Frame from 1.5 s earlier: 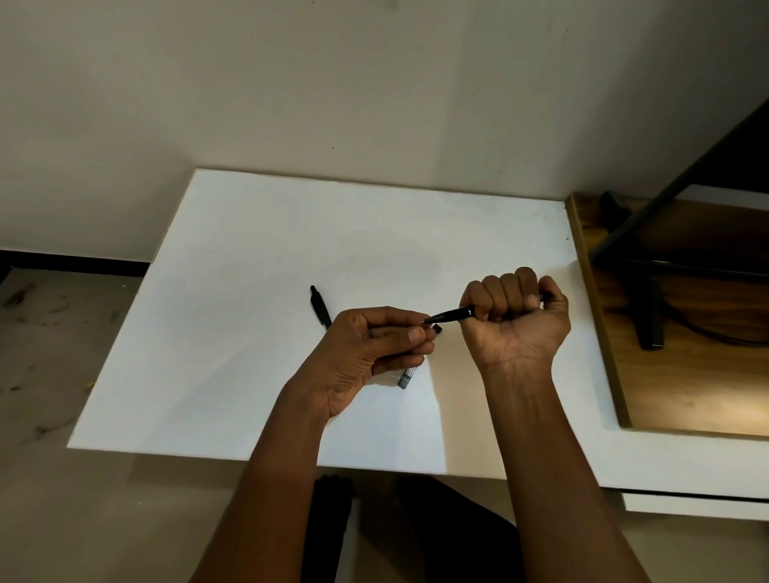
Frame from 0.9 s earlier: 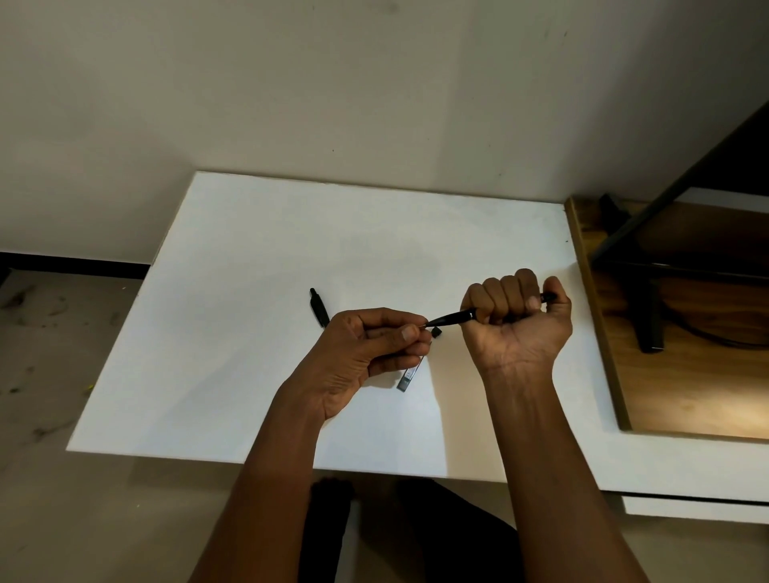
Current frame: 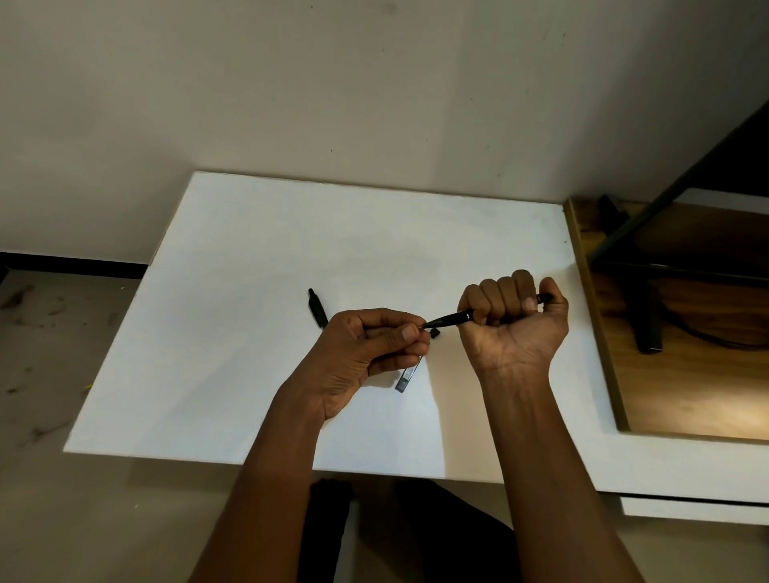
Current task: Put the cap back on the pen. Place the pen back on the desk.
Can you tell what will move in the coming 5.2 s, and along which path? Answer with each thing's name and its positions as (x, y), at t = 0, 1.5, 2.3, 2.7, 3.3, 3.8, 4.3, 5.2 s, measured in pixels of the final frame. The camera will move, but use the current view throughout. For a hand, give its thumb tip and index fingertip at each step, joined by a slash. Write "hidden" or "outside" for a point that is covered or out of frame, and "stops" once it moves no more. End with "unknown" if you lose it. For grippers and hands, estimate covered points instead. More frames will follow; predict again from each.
black mechanical pencil: (469, 315) (356, 285) (315, 323) (327, 368) stops
black mechanical pencil: (317, 311) (317, 311) (305, 346) (333, 326) (372, 308) (349, 318) (342, 318) (329, 313)
left hand: (418, 328)/(425, 320) (303, 310)/(308, 318) (333, 323)/(320, 346) (362, 323)/(353, 324) (391, 298)/(384, 287) (383, 299)/(383, 304) (375, 302)/(379, 307) (353, 307)/(350, 296)
right hand: (533, 279)/(525, 310) (389, 279)/(391, 295) (351, 301)/(365, 309) (385, 270)/(378, 278) (396, 285)/(390, 286) (394, 293)/(389, 292) (398, 292)/(392, 294) (399, 312)/(390, 303)

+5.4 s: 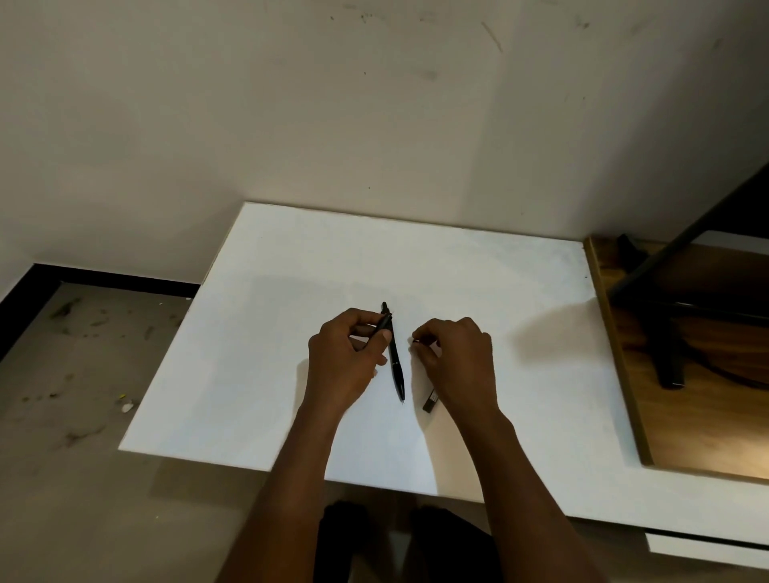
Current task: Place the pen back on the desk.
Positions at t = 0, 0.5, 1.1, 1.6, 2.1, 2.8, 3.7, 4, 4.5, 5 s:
black mechanical pencil: (375, 331) (381, 330) (402, 333) (401, 333) (369, 351) (370, 348) (385, 353) (385, 353) (395, 349) (392, 348)
clear pencil lead case: (430, 402) (430, 402) (430, 402) (430, 402) (430, 402) (430, 402) (447, 389) (453, 378) (448, 325) (445, 325)
tiny pencil eraser: hidden hidden hidden (427, 316) (417, 337) (417, 344) stops
left hand: (385, 331)/(382, 321) (389, 330)/(386, 323) (409, 340)/(410, 325) (406, 339)/(408, 324) (377, 316)/(383, 315) (375, 313)/(375, 313) (390, 317)/(390, 317) (391, 316)/(391, 316) (396, 313)/(398, 313) (393, 311)/(397, 313)
right hand: (421, 338)/(413, 334) (436, 311)/(431, 312) (426, 316)/(420, 318) (435, 312)/(428, 315) (421, 338)/(421, 339) (436, 319)/(430, 327) (443, 364)/(459, 390) (449, 355)/(457, 378) (451, 313)/(448, 297) (442, 318)/(438, 312)

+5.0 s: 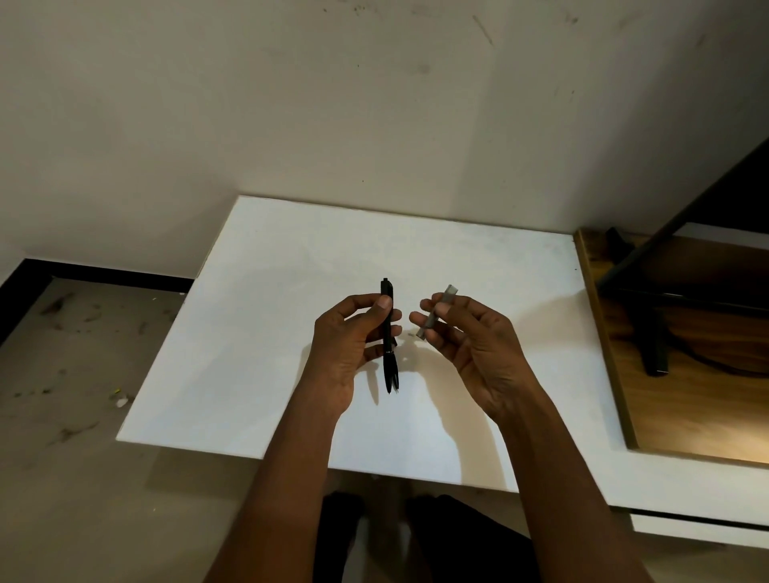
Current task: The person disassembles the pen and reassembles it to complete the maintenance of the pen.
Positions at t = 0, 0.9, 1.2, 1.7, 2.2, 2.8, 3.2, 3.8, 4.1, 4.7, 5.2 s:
black mechanical pencil: (387, 337) (390, 337) (391, 336) (378, 345) (384, 320) (377, 316) (374, 315) (372, 316) (373, 316) (380, 321) (403, 334)
clear pencil lead case: (437, 311) (421, 321) (415, 324) (418, 324) (412, 330) (417, 317) (418, 318) (415, 318) (417, 319) (420, 316) (435, 336)
left hand: (388, 301)/(392, 304) (389, 303)/(390, 303) (390, 302)/(389, 303) (400, 307)/(403, 317) (414, 320)/(414, 320) (414, 320)/(410, 305) (407, 324)/(404, 313) (404, 326)/(401, 317) (406, 327)/(405, 317) (415, 324)/(410, 324) (436, 339)/(430, 341)
right hand: (436, 308)/(431, 302) (425, 312)/(413, 319) (420, 317)/(410, 320) (416, 326)/(421, 310) (424, 331)/(422, 307) (440, 320)/(434, 319) (446, 317)/(438, 314) (439, 320)/(433, 312) (444, 315)/(436, 312) (479, 288)/(466, 299) (469, 297)/(461, 309)

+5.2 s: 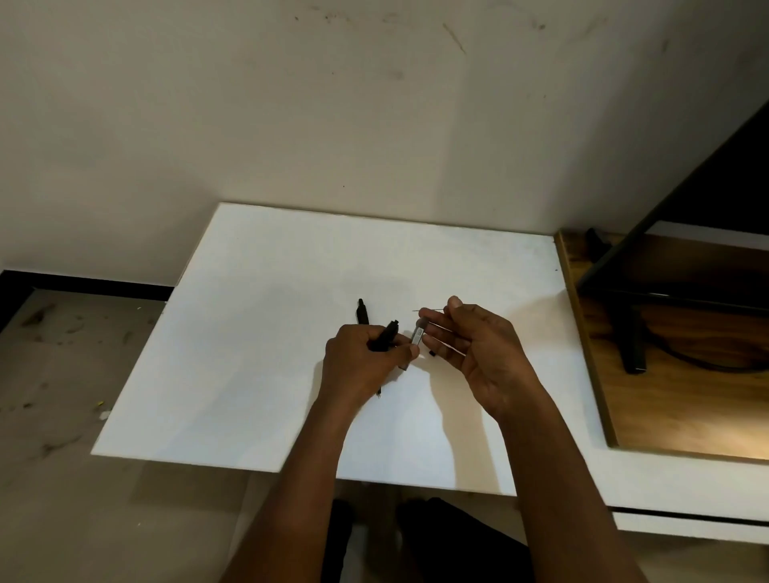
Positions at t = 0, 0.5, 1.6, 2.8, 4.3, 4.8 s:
black mechanical pencil: (383, 339) (397, 354) (388, 334) (390, 335) (351, 321) (366, 325)
clear pencil lead case: (415, 340) (421, 367) (413, 376) stops
tiny pencil eraser: (394, 340) (394, 340) hidden hidden (390, 328) (393, 308)
left hand: (417, 344)/(410, 346) (426, 368)/(414, 379) (404, 326)/(410, 316) (408, 328)/(414, 315) (364, 314)/(362, 310) (377, 324)/(375, 318)
right hand: (448, 300)/(440, 313) (455, 314)/(448, 327) (461, 284)/(451, 296) (419, 309)/(417, 310) (405, 325)/(396, 328) (401, 316)/(398, 305)

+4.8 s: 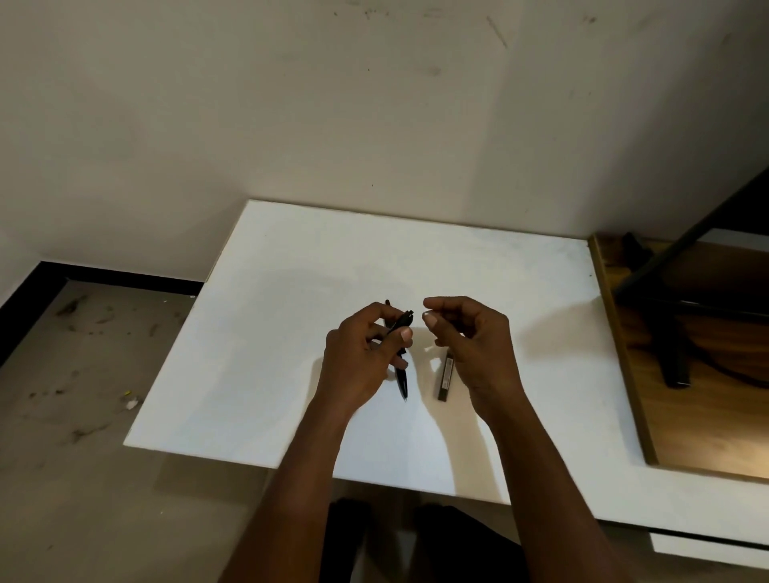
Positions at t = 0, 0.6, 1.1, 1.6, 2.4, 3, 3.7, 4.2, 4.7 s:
black mechanical pencil: (395, 327) (378, 340) (395, 332) (389, 336) (389, 340) (387, 336) (363, 333) (359, 331) (358, 342)
tiny pencil eraser: (424, 311) (422, 343) (418, 312) (417, 323) (416, 334) (409, 324) hidden hidden hidden
left hand: (406, 326)/(404, 320) (364, 294)/(366, 280) (408, 331)/(406, 323) (406, 336)/(407, 326) (404, 341)/(409, 331) (402, 333)/(402, 324) (376, 308)/(377, 292) (365, 319)/(370, 315) (365, 323)/(371, 325)
right hand: (431, 319)/(428, 307) (428, 337)/(425, 338) (426, 316)/(422, 305) (422, 324)/(429, 312) (433, 336)/(444, 333) (420, 333)/(437, 333) (408, 344)/(394, 334) stops

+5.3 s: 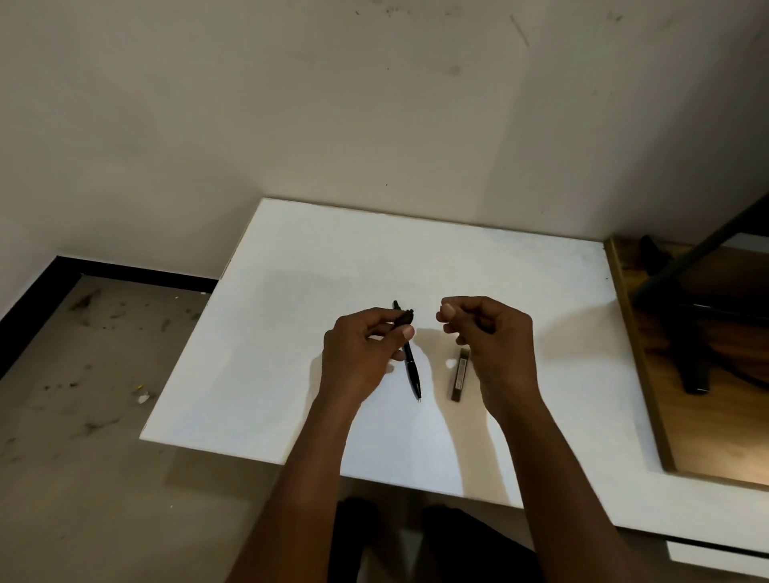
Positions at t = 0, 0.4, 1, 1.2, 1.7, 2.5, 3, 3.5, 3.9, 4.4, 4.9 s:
black mechanical pencil: (395, 323) (406, 329) (411, 330) (421, 324) (411, 360) (499, 344) stops
small black pencil cap: (442, 313) (437, 320) (439, 317) (437, 317) (487, 321) (579, 329) (582, 329) (584, 327) (583, 327) (581, 327) (578, 322)
left hand: (408, 326)/(405, 315) (424, 331)/(424, 319) (428, 330)/(427, 319) (432, 327)/(427, 320) (437, 316)/(414, 309) (445, 356)/(454, 355) (452, 363)/(458, 358) (452, 358)/(459, 355) (454, 354)/(461, 354) (453, 354)/(460, 353) (448, 344)/(459, 350)
right hand: (448, 308)/(446, 303) (450, 319)/(440, 312) (450, 316)/(450, 307) (445, 316)/(440, 310) (441, 302)/(417, 316) (566, 311)/(559, 342) (568, 313)/(561, 341) (571, 307)/(560, 339) (571, 308)/(561, 339) (568, 310)/(560, 339) (581, 306)/(554, 333)

